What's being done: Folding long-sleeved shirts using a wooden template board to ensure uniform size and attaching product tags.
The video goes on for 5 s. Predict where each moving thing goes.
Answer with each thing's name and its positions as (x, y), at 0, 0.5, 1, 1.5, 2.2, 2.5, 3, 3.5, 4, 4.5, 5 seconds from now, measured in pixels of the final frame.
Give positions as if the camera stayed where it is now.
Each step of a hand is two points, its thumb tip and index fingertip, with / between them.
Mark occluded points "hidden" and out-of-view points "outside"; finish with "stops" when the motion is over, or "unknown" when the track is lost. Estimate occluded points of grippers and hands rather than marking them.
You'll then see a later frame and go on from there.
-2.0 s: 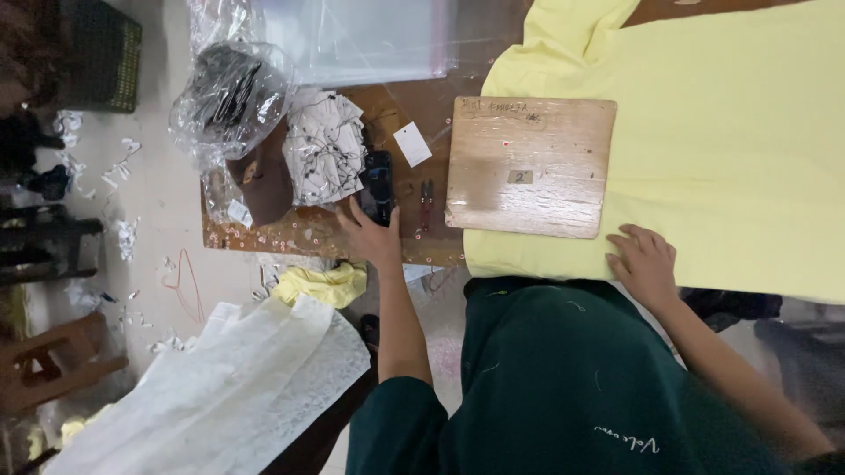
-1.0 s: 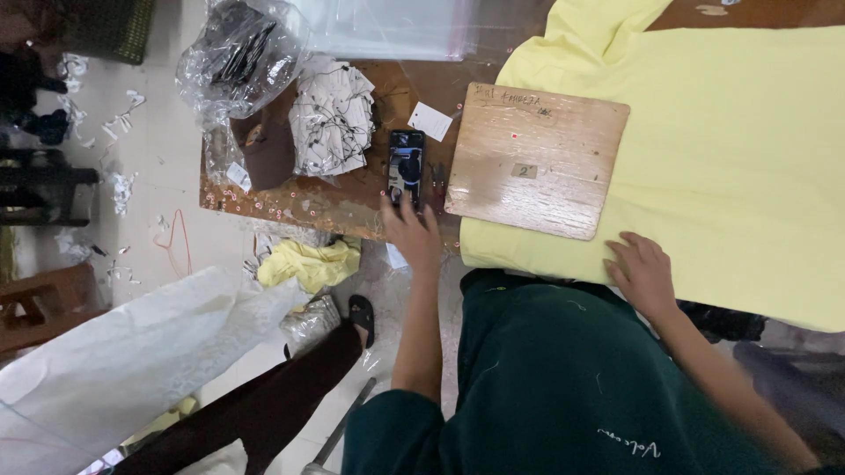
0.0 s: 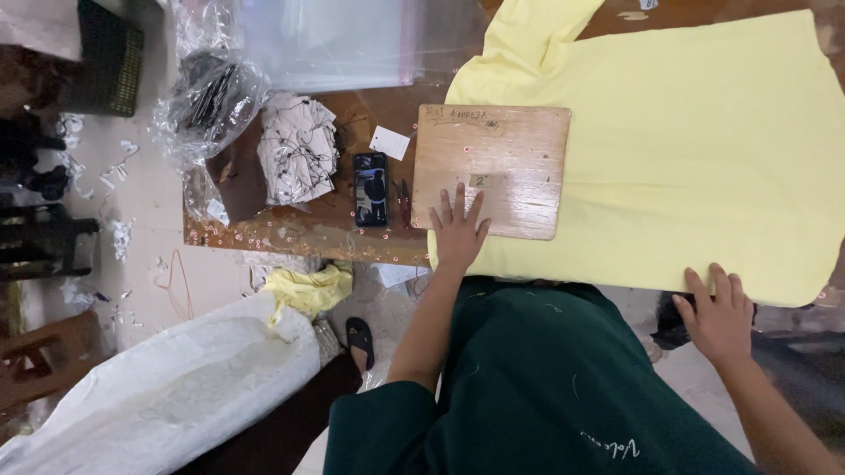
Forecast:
yellow long-sleeved shirt: (647, 165) (647, 165) (647, 170) (633, 187) (629, 227) (647, 168) (638, 162) (641, 160) (637, 174) (632, 152) (636, 160)
left hand: (490, 220)/(481, 192) (488, 234)/(480, 213) (461, 275)/(445, 262) (484, 297)/(474, 292) (458, 296)/(439, 261) (471, 149)/(428, 137) (501, 247)/(495, 226) (478, 252)/(463, 252) (514, 240)/(519, 228) (495, 207)/(499, 197) (538, 90)/(530, 96)
right hand: (679, 300)/(691, 274) (748, 294)/(767, 273) (741, 311)/(699, 298) (666, 294)/(634, 263) (743, 329)/(772, 316) (770, 231)/(798, 225) (754, 279)/(771, 271) (604, 261)/(619, 239) (657, 69)/(657, 77) (823, 217)/(817, 180) (773, 126)/(783, 113)

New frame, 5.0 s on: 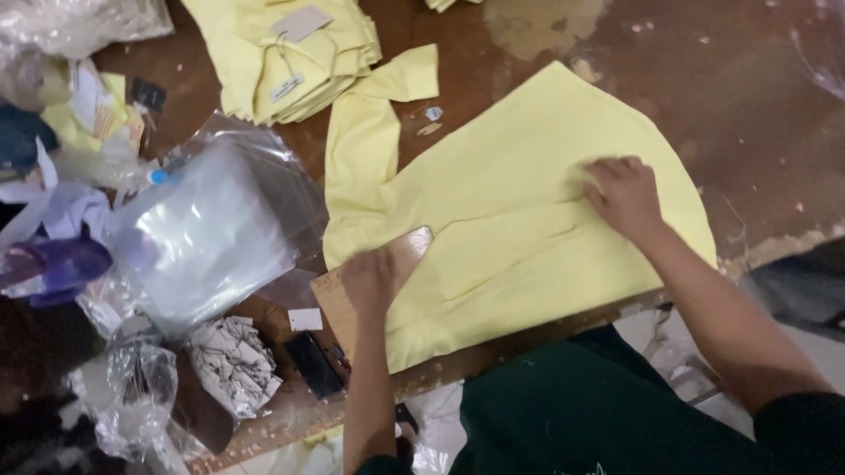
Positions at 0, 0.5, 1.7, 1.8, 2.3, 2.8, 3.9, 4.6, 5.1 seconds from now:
yellow long-sleeved shirt: (515, 224) (496, 215) (507, 279) (506, 282) (491, 273) (466, 266) (500, 294) (510, 302) (518, 286)
left hand: (383, 255)/(378, 264) (338, 210)/(333, 227) (377, 330)/(366, 323) (364, 317)/(348, 309) (383, 300)/(375, 282) (375, 297)/(368, 284) (394, 362)/(382, 342) (394, 374)/(384, 356) (478, 314)/(461, 290)
right hand: (584, 187)/(587, 170) (529, 110)/(526, 98) (619, 269)/(620, 253) (601, 260)/(606, 237) (510, 158)/(509, 129) (384, 137)/(371, 132) (447, 318)/(446, 293) (454, 330)/(450, 320) (461, 274)/(460, 240)

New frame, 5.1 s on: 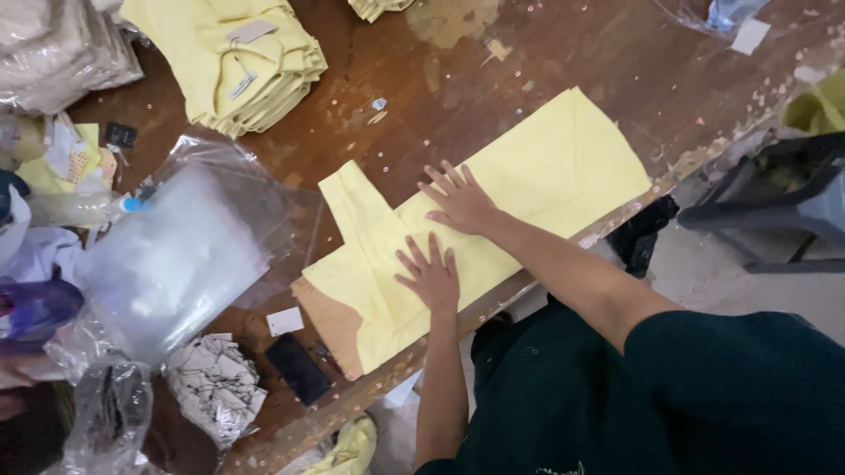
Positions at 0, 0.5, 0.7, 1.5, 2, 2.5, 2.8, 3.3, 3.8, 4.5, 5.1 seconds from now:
yellow long-sleeved shirt: (482, 218) (482, 217) (481, 220) (476, 224) (455, 231) (443, 248) (443, 246) (420, 260) (374, 304) (359, 303) (372, 273)
wooden template board: (330, 323) (330, 323) (330, 323) (330, 323) (330, 323) (330, 323) (330, 323) (330, 323) (330, 323) (314, 332) (447, 226)
left hand: (451, 253)/(432, 236) (455, 256)/(432, 240) (536, 232)/(514, 212) (644, 208)/(609, 177) (615, 209)/(598, 179) (575, 228)/(552, 230) (584, 206)/(543, 189) (515, 226)/(509, 217) (380, 356)/(382, 347) (347, 373)/(352, 382) (438, 346)/(431, 335)
right hand: (428, 216)/(421, 187) (585, 126)/(579, 101) (586, 125)/(576, 96) (551, 142)/(534, 127) (536, 120)/(534, 122) (504, 176)/(490, 172) (549, 184)/(518, 188) (508, 204)/(499, 203) (318, 343)/(326, 328) (327, 282)/(329, 259) (385, 224)/(383, 230)

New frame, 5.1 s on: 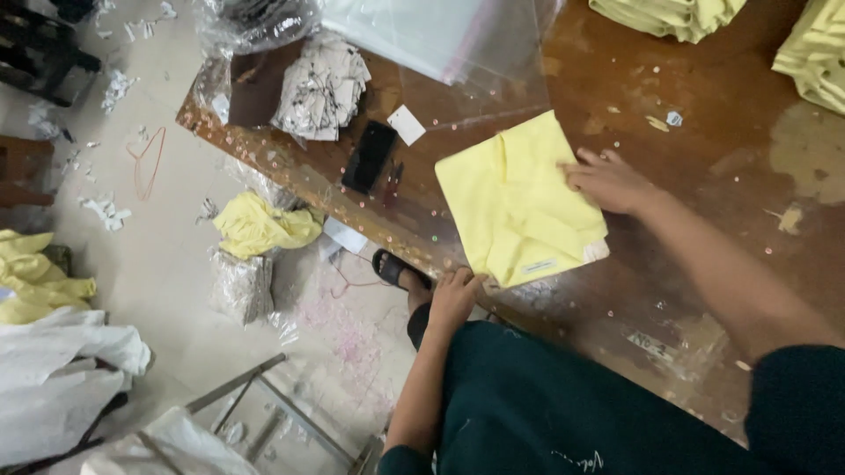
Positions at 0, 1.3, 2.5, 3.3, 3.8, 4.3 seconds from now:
yellow long-sleeved shirt: (520, 198) (538, 197) (512, 169) stops
wooden template board: (595, 251) (600, 321) (714, 279) stops
left hand: (474, 287)/(484, 277) (522, 196)/(532, 166) (469, 231)/(490, 212) (341, 81)/(348, 66) (368, 59)/(369, 62) (373, 46)/(385, 55)
right hand: (584, 192)/(576, 193) (620, 368)/(623, 367) (507, 221)/(529, 208) (504, 207)/(527, 199) (509, 213)/(531, 202) (518, 217)/(536, 209)

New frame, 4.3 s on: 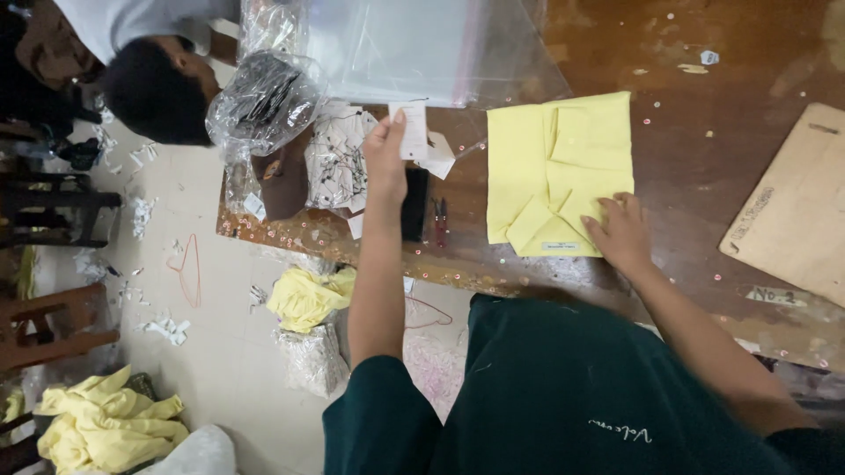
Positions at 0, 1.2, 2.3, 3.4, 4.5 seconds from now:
yellow long-sleeved shirt: (560, 174) (560, 174) (571, 164) (574, 162) (579, 162)
white product tag with string: (409, 129) (579, 239) (608, 260) (626, 250) hidden
left hand: (401, 115)/(412, 118) (575, 253)/(573, 239) (589, 245)/(592, 242) (601, 237)/(601, 228) (580, 190)/(574, 179)
right hand: (584, 219)/(599, 204) (612, 194)/(595, 194) (630, 241)/(623, 242) (593, 246)/(593, 239) (624, 259)/(614, 245)

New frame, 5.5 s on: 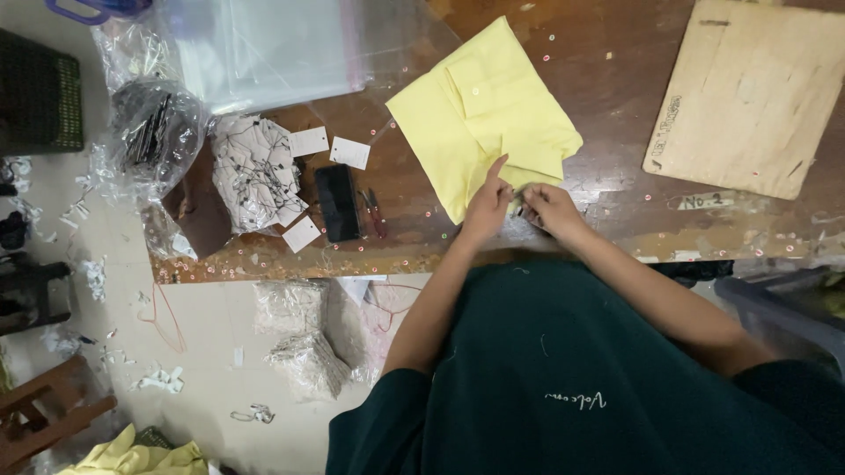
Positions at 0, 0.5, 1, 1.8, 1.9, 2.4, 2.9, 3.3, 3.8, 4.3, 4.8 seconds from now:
yellow long-sleeved shirt: (485, 121) (484, 119) (485, 120) (486, 120) (486, 119) (485, 120) (484, 120) (483, 123) (499, 145) (484, 138) (482, 134)
white product tag with string: (526, 227) (525, 224) (527, 226) (526, 224) (525, 223) (520, 218) (522, 217) (526, 226) (596, 192) (556, 217) (572, 218)
left hand: (506, 191)/(504, 156) (510, 192)/(510, 159) (512, 190)/(515, 160) (519, 188)/(520, 158) (520, 184)/(518, 162) (521, 175)/(523, 165) (490, 184)/(495, 173) (485, 192)/(488, 175) (534, 235)/(533, 208) (497, 211)/(490, 189) (487, 204)/(485, 194)
right hand: (528, 194)/(523, 202) (520, 186)/(516, 193) (525, 184)/(520, 191) (526, 185)/(523, 189) (526, 185)/(522, 188) (527, 179)/(524, 181) (523, 209)/(535, 205) (522, 223)/(528, 220) (527, 160)/(535, 150) (562, 211)/(569, 201) (576, 208)/(577, 209)

